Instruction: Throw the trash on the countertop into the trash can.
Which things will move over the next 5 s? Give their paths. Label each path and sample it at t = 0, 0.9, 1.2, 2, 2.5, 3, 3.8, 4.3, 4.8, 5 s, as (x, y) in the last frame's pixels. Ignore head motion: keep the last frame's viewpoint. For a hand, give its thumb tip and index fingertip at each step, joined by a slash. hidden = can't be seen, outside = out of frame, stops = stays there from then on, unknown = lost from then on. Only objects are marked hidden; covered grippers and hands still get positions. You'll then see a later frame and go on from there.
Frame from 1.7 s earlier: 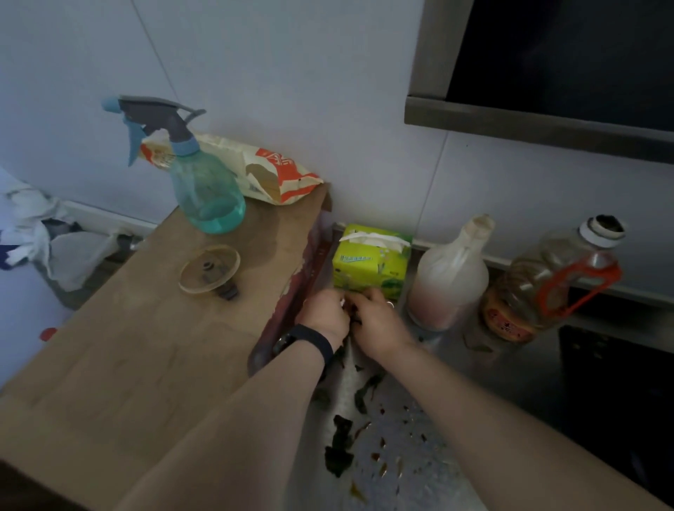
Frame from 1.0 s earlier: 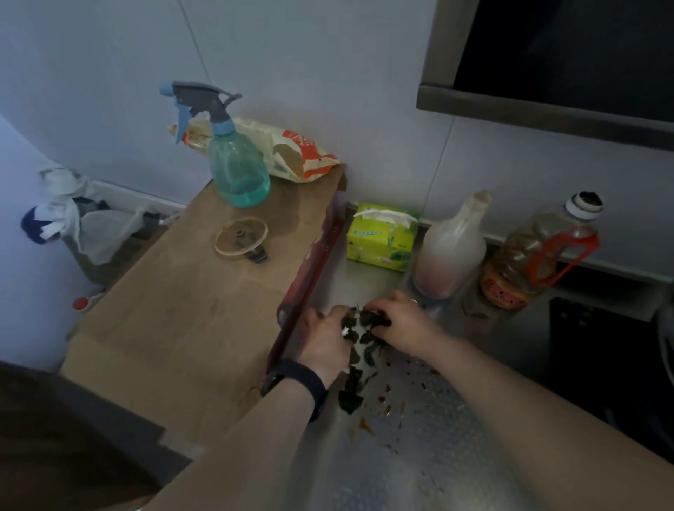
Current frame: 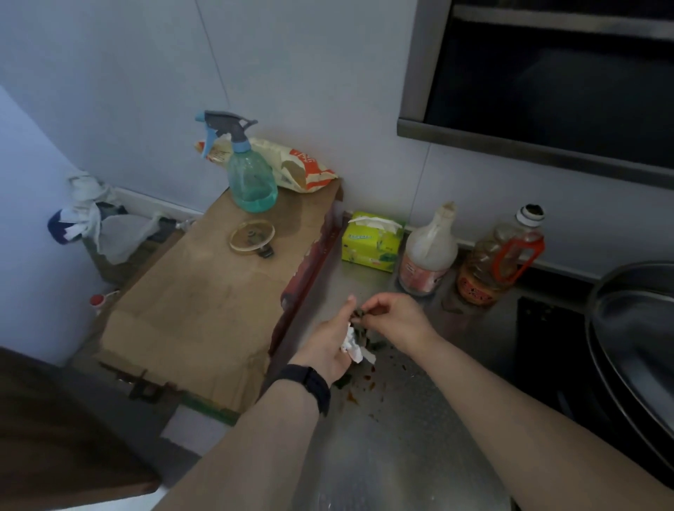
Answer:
dark leaf scraps with crumpled white tissue: (356, 341) (294, 421) (293, 450) (242, 501) outside outside hidden hidden hidden hidden
dark green leaf scrap: (333, 374) (318, 368) (341, 381) (265, 436) outside outside hidden hidden hidden hidden
left hand: (360, 293)/(365, 317) (300, 397)/(304, 399) (296, 428)/(302, 429) (240, 480)/(242, 480) outside outside outside (222, 509)/(231, 510) (334, 399)/(314, 368) (327, 360)/(307, 337)
right hand: (354, 322)/(358, 312) (331, 375)/(329, 366) (351, 395)/(342, 395) (274, 460)/(269, 464) outside outside outside (275, 505)/(265, 499) (371, 418)/(368, 399) (363, 371)/(354, 356)

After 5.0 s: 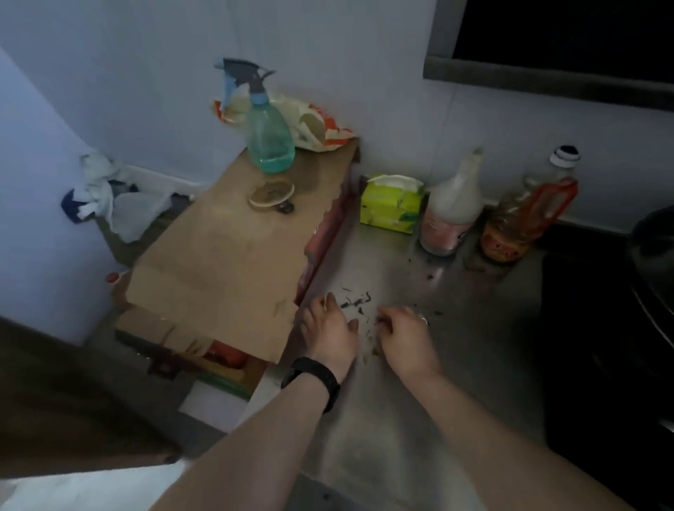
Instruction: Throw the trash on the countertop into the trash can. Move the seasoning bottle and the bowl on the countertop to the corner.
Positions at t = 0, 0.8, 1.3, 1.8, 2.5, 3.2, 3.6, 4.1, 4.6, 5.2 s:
small dark food scraps: (356, 301) (359, 311) (355, 312) (366, 323) (198, 490) outside hidden hidden hidden hidden
left hand: (351, 316)/(329, 295) (348, 312)/(347, 292) (349, 315)/(354, 305) (354, 325)/(363, 321) (179, 505)/(193, 495) outside outside outside (88, 457)/(97, 449) unknown
right hand: (388, 324)/(378, 312) (374, 300)/(363, 287) (363, 313)/(357, 304) (375, 321)/(366, 320) (198, 498)/(190, 507) outside outside outside (132, 463)/(118, 486) unknown

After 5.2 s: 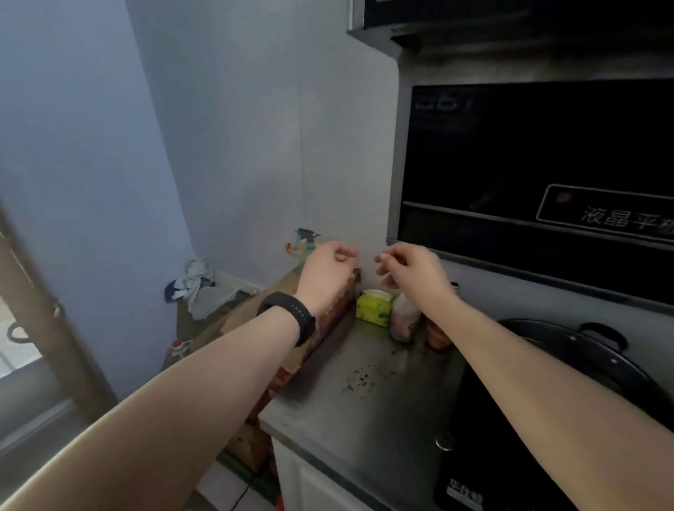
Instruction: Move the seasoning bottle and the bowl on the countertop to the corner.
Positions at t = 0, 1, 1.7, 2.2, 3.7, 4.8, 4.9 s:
cloudy white bottle with pink label: (404, 318) (404, 318) (407, 315) (406, 311) outside outside outside
clear bottle with red handle and orange label: (439, 329) (439, 329) (442, 318) (435, 324) outside hidden hidden
left hand: (350, 258)/(357, 257) (403, 301)/(395, 293) (408, 293)/(403, 296) (408, 291)/(405, 296) outside outside unknown
right hand: (383, 253)/(375, 263) (430, 315)/(435, 312) (438, 304)/(452, 308) (438, 301)/(442, 306) unknown

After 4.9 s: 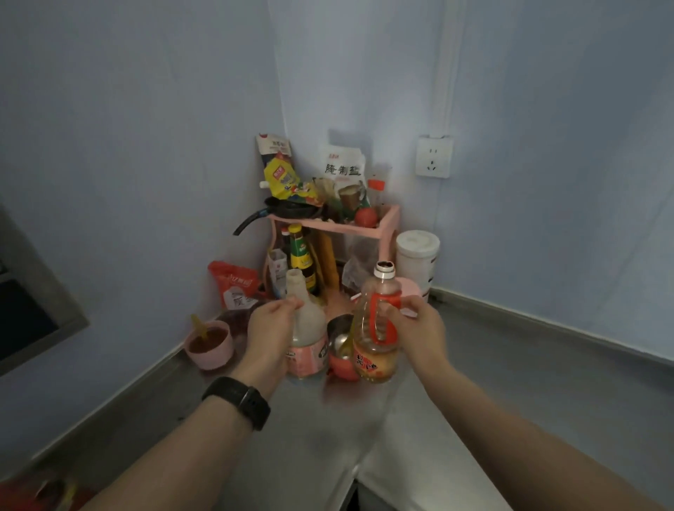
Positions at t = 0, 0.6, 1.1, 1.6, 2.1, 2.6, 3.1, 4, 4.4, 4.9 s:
cloudy white bottle with pink label: (303, 331) (452, 298) (453, 301) (455, 286) (451, 291) (453, 293) (453, 285) hidden hidden hidden
clear bottle with red handle and orange label: (377, 325) (481, 293) (460, 277) (458, 276) (460, 276) (460, 276) (460, 276) hidden hidden hidden
small spice jar with red cap: (308, 300) (308, 300) (308, 300) (308, 300) (308, 300) (308, 300) (308, 300) (304, 296) (309, 289) (331, 276)
left hand: (300, 296)/(308, 300) (439, 279)/(438, 281) (438, 292)/(446, 294) (444, 282)/(456, 280) (437, 283)/(445, 287) (443, 283)/(440, 280) (368, 271)/(368, 262) (276, 317)/(265, 316) (270, 317)/(268, 317) (271, 323)/(268, 316)
right hand: (385, 303)/(387, 304) (480, 281)/(482, 284) (462, 274)/(464, 271) (457, 280)/(463, 277) (453, 303)/(452, 300) (454, 297)/(453, 295) (409, 244)/(406, 239) (294, 296)/(303, 292) (299, 289)/(308, 282) (324, 275)/(333, 265)

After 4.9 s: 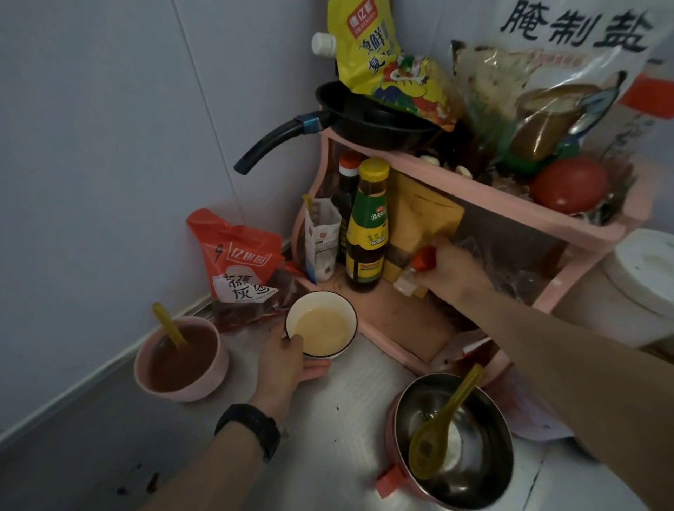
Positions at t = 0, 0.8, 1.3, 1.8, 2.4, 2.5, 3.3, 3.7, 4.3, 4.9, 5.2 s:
small white bowl with dark rim: (321, 326) (398, 299) stops
small spice jar with red cap: (416, 270) (432, 249) (439, 248) (448, 278) hidden hidden hidden (444, 323) stops
pink sauce bowl with yellow spoon: (182, 359) (182, 359) (182, 359) (182, 359) (182, 359) (182, 359) (182, 359) (182, 359) (193, 361) (246, 359) (293, 339)
left hand: (295, 340)/(292, 317) (372, 308)/(379, 281) (377, 309)/(379, 283) (379, 304)/(367, 294) (417, 319)/(420, 303) (416, 317)/(418, 300) (230, 355)/(238, 344) (141, 384)/(109, 386) (158, 383)/(163, 352) (209, 386)/(210, 354) (263, 362)/(264, 330)
right hand: (408, 274)/(428, 255) (427, 254)/(443, 229) (445, 251)/(458, 225) (449, 281)/(453, 251) (453, 300)/(450, 291) (453, 300)/(449, 289) (309, 303)/(316, 307) (224, 360)/(217, 368) (211, 363)/(201, 344) (264, 367)/(259, 350) (316, 348)/(306, 327)

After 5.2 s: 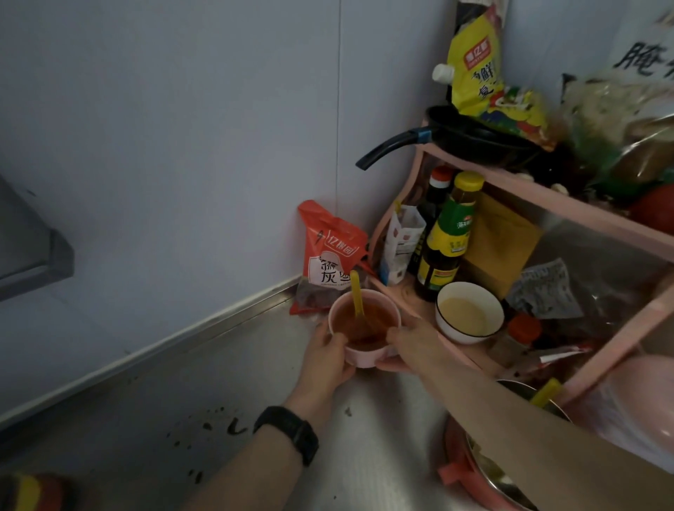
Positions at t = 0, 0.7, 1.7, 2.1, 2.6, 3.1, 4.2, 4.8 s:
pink sauce bowl with yellow spoon: (364, 328) (380, 317) (373, 317) stops
soy sauce jug with red cap and red-yellow label: (32, 492) (32, 492) outside outside (48, 482) (412, 358) outside hidden
left hand: (345, 336)/(349, 309) (361, 318)/(357, 308) outside outside (87, 372)/(36, 349) (406, 273)/(354, 245) outside unknown
right hand: (389, 336)/(380, 317) (396, 316)/(398, 307) outside outside (58, 469)/(61, 463) (383, 343)/(388, 325) outside unknown

